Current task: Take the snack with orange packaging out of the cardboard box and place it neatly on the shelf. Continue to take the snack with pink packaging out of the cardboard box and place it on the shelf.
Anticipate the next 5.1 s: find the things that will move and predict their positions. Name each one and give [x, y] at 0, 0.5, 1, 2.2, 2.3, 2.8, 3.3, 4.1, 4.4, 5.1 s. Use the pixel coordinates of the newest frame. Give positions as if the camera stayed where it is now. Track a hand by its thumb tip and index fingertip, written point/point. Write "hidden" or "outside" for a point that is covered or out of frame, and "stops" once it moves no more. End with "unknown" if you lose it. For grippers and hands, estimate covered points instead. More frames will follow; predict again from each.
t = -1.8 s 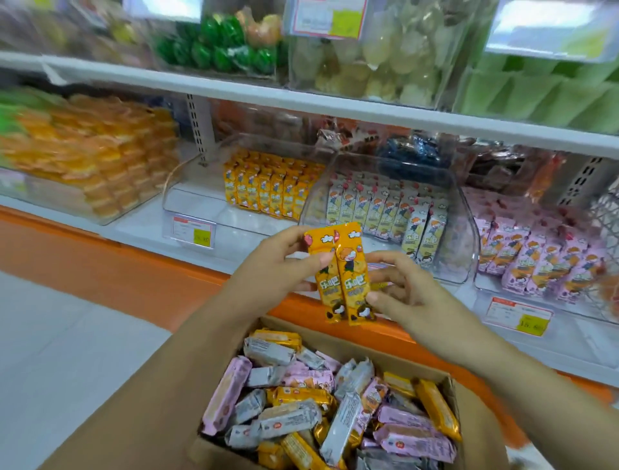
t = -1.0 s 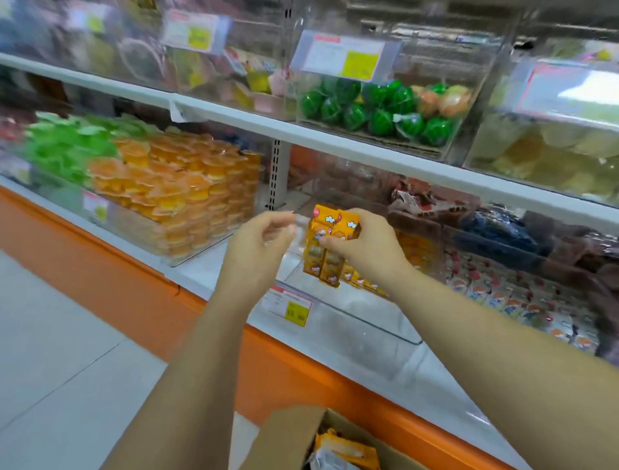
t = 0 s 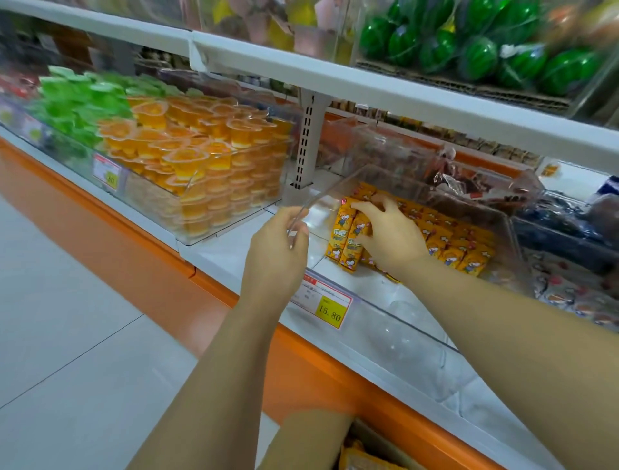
left hand: [301, 222]/[306, 205] [386, 256]/[397, 239] outside outside outside outside outside outside outside outside
right hand: [363, 232]/[352, 200] [408, 268]/[400, 238] outside outside outside outside outside outside outside outside

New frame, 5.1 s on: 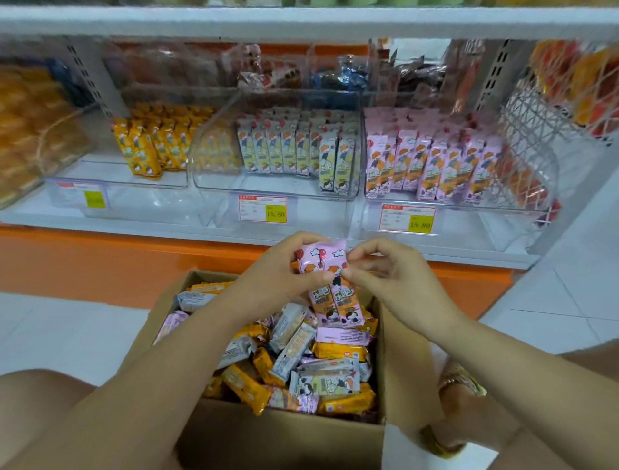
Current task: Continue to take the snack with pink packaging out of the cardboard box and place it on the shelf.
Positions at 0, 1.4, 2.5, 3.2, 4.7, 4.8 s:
pink snack packet: [317, 283] [303, 288] [424, 153] [451, 180] [450, 173] [450, 173]
pink snack packet: [342, 285] [328, 291] [448, 155] [469, 181] [469, 173] [469, 173]
pink snack packet: [342, 336] [358, 293] [483, 151] [491, 177] stops
left hand: [335, 273]/[333, 247] [325, 274]/[320, 250] [450, 143]/[463, 110] [470, 166]/[472, 147] [270, 313]/[277, 299] [262, 323]/[268, 304]
right hand: [341, 270]/[347, 258] [358, 278]/[344, 250] [477, 155]/[489, 115] [512, 154]/[505, 132] [341, 317]/[341, 293] [345, 313]/[347, 286]

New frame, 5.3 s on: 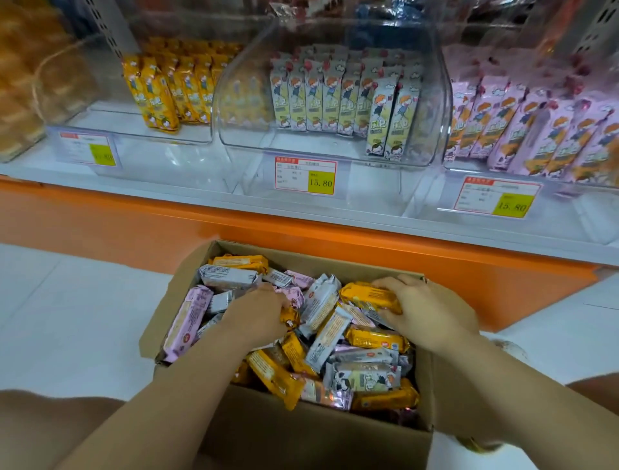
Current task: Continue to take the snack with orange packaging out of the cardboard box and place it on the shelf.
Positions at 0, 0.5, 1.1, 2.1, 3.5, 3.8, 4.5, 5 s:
orange snack packet: [370, 297] [382, 286] [430, 278] [408, 27] [233, 89] [232, 89] [228, 89] hidden
orange snack packet: [288, 316] [299, 274] [385, 264] [345, 88] [231, 118] [230, 120] [226, 121] hidden
left hand: [281, 321]/[287, 305] [308, 263]/[301, 237] [375, 307]/[382, 249] [384, 83]/[407, 28] [246, 91]/[249, 67] [241, 83]/[250, 67] [243, 82]/[252, 65] [221, 39]/[237, 30]
right hand: [375, 305]/[368, 274] [376, 283]/[377, 258] [410, 266]/[406, 247] [377, 109]/outside [259, 75]/[251, 40] [256, 83]/[250, 36] [257, 84]/[250, 36] [299, 99]/[283, 78]

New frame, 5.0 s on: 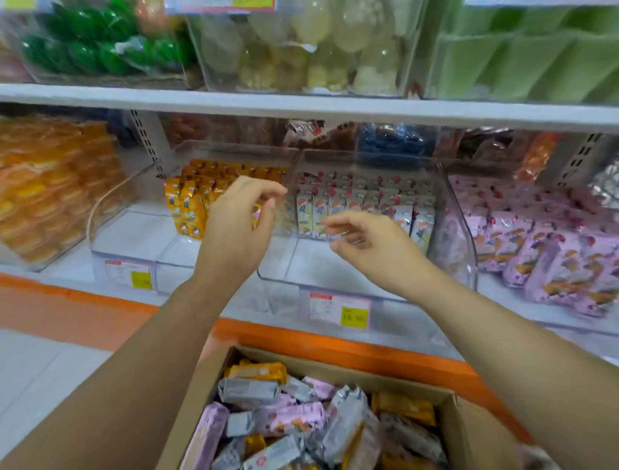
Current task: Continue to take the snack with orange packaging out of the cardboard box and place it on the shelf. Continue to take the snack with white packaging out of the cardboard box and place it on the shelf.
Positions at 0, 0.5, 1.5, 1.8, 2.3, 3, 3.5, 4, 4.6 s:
white snack packet: outside outside outside [377, 459] [404, 469] [433, 455] outside [478, 469] [518, 462]
white snack packet: [413, 436] [413, 436] [397, 443] outside outside [445, 456] outside outside [524, 454]
white snack packet: outside outside outside outside outside outside outside outside [471, 433]
left hand: [267, 195]/[281, 187] [375, 403]/[384, 391] outside/[358, 441] [374, 441]/[379, 410] [399, 462]/[407, 423] [445, 453]/[425, 408] outside outside/[418, 457] [500, 429]/[500, 386]
right hand: [332, 241]/[318, 221] [438, 417]/[426, 411] [415, 447]/[389, 416] outside/[395, 444] outside/[419, 450] [427, 451]/[417, 396] [470, 466]/[450, 416] outside/[473, 445] [507, 446]/[493, 374]

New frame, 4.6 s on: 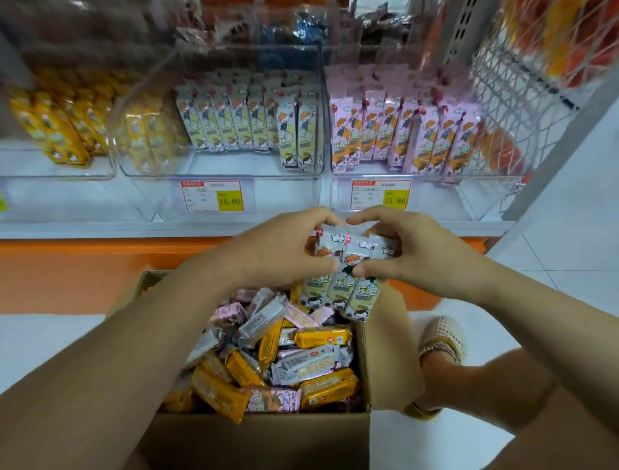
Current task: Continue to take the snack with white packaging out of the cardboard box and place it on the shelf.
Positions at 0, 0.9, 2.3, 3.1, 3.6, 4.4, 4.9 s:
white snack packet: [346, 273] [237, 119] [252, 132] [245, 134] stops
white snack packet: [368, 279] [267, 129] [275, 146] [273, 131] stops
white snack packet: [322, 268] [217, 122] [238, 141] [232, 131] stops
white snack packet: hidden hidden hidden [181, 352] [181, 352] [207, 311] [190, 274]
white snack packet: hidden hidden hidden [226, 316] [253, 323] [263, 302] [261, 234]
left hand: [346, 261]/[349, 231] [236, 120]/[233, 97] [246, 123]/[241, 100] [205, 158]/[214, 141] [198, 321]/[200, 309] [219, 303]/[222, 279] [205, 257]/[216, 239]
right hand: [350, 272]/[343, 222] [252, 114]/[245, 87] [271, 132]/[248, 111] [241, 151]/[228, 142] [270, 313]/[257, 289] [262, 299]/[259, 258] [272, 232]/[303, 232]

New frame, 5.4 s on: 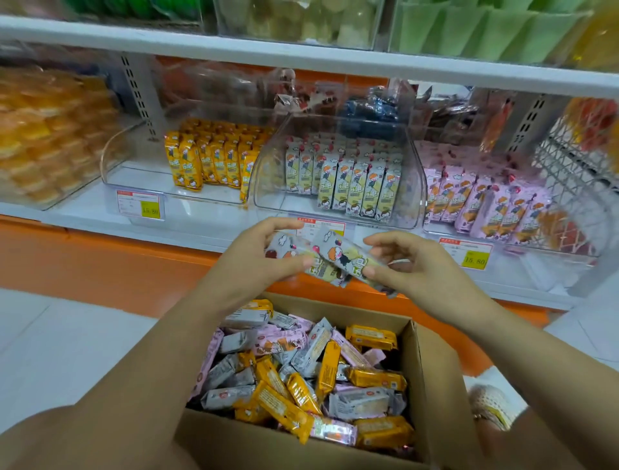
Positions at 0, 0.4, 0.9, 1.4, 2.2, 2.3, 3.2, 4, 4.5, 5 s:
white snack packet: [305, 258] [293, 215] [290, 152] [287, 157] [284, 155] [284, 155] hidden hidden hidden hidden
white snack packet: [353, 260] [323, 208] [312, 151] [302, 157] [300, 175] stops
white snack packet: [247, 318] [247, 318] [247, 318] [247, 318] [247, 318] [247, 318] [249, 318] [271, 324] [314, 289] [252, 184]
white snack packets: [312, 347] [312, 347] [312, 347] [312, 347] [312, 347] [312, 347] [312, 347] [333, 336] [352, 291] [353, 179]
left hand: [322, 258]/[313, 222] [313, 208]/[304, 178] [307, 158]/[286, 121] [274, 158]/[273, 136] [265, 156]/[271, 148] [264, 158]/[268, 150] [234, 322]/[241, 301] [264, 328]/[259, 310] [310, 284]/[307, 284] [247, 169]/[226, 137]
right hand: [362, 267]/[361, 241] [322, 220]/[325, 190] [305, 161]/[308, 128] [289, 150]/[289, 140] [309, 160]/[310, 144] [313, 162]/[310, 150] [315, 345]/[303, 312] [343, 334]/[334, 320] [350, 283]/[344, 263] [354, 179]/[358, 140]

